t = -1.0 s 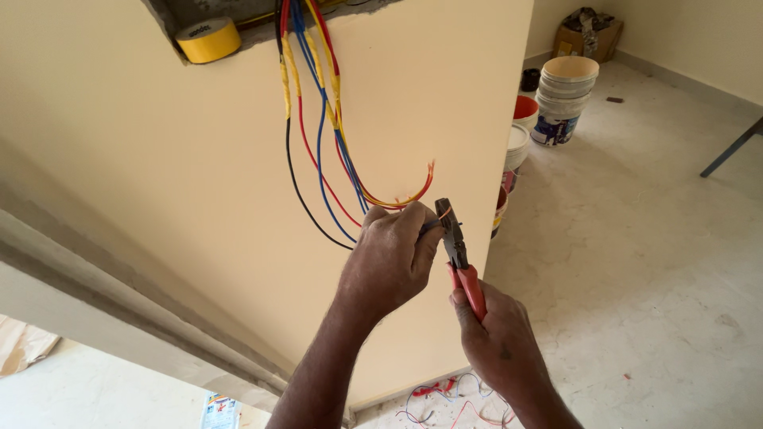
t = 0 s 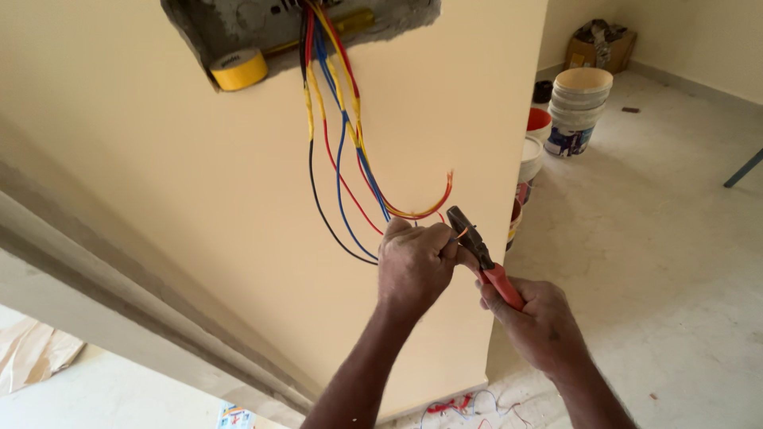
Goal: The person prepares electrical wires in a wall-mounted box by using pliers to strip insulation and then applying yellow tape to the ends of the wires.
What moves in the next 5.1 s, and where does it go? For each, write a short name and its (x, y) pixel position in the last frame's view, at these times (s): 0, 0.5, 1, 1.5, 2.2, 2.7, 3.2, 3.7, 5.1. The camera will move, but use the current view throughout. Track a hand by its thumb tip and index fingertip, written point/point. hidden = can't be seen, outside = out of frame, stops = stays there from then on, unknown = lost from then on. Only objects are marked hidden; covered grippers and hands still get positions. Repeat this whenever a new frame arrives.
red-handled pliers: (488, 265) (484, 259) (481, 268) (499, 269) (492, 312) (479, 304) (457, 268) (425, 313) (259, 303)
bunch of coloured electrical wires: (346, 155) (343, 152) (349, 151) (358, 156) (351, 170) (345, 158) (351, 169) (329, 174) hidden
left hand: (453, 236)/(439, 260) (446, 225)/(437, 254) (449, 210)/(439, 235) (498, 315)/(498, 297) (321, 267)/(322, 245) (393, 207)/(418, 215) (417, 273)/(435, 292) (397, 321)/(393, 321) (242, 272)/(270, 283)
right hand: (484, 288)/(484, 303) (480, 284)/(481, 301) (469, 277)/(453, 301) (495, 313)/(489, 309) (478, 323)/(464, 333) (466, 328)/(460, 318) (446, 264)/(443, 255) (411, 307)/(401, 297) (251, 320)/(253, 330)

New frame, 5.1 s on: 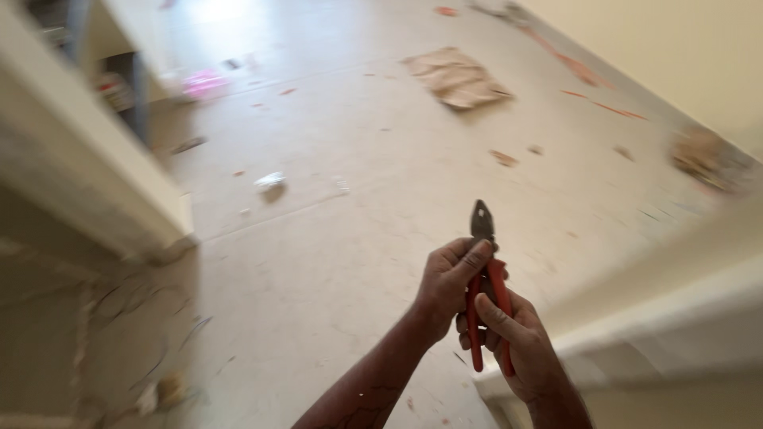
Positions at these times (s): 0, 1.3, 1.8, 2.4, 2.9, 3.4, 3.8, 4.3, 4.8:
red-handled pliers: (489, 274) (444, 284) (458, 280) (513, 256) (568, 225) (587, 246) (455, 320) (301, 173) (327, 90)
left hand: (483, 242)/(496, 255) (458, 253)/(455, 279) (486, 248)/(482, 274) (547, 229)/(550, 256) (598, 216)/(585, 235) (606, 241)/(610, 256) (467, 364)/(462, 395) (270, 179)/(247, 194) (283, 84)/(285, 90)
right hand: (485, 292)/(463, 298) (430, 299)/(422, 307) (462, 275)/(442, 277) (528, 252)/(500, 252) (583, 228)/(552, 219) (565, 233)/(566, 242) (481, 290)/(472, 309) (325, 170)/(308, 177) (333, 65)/(336, 89)

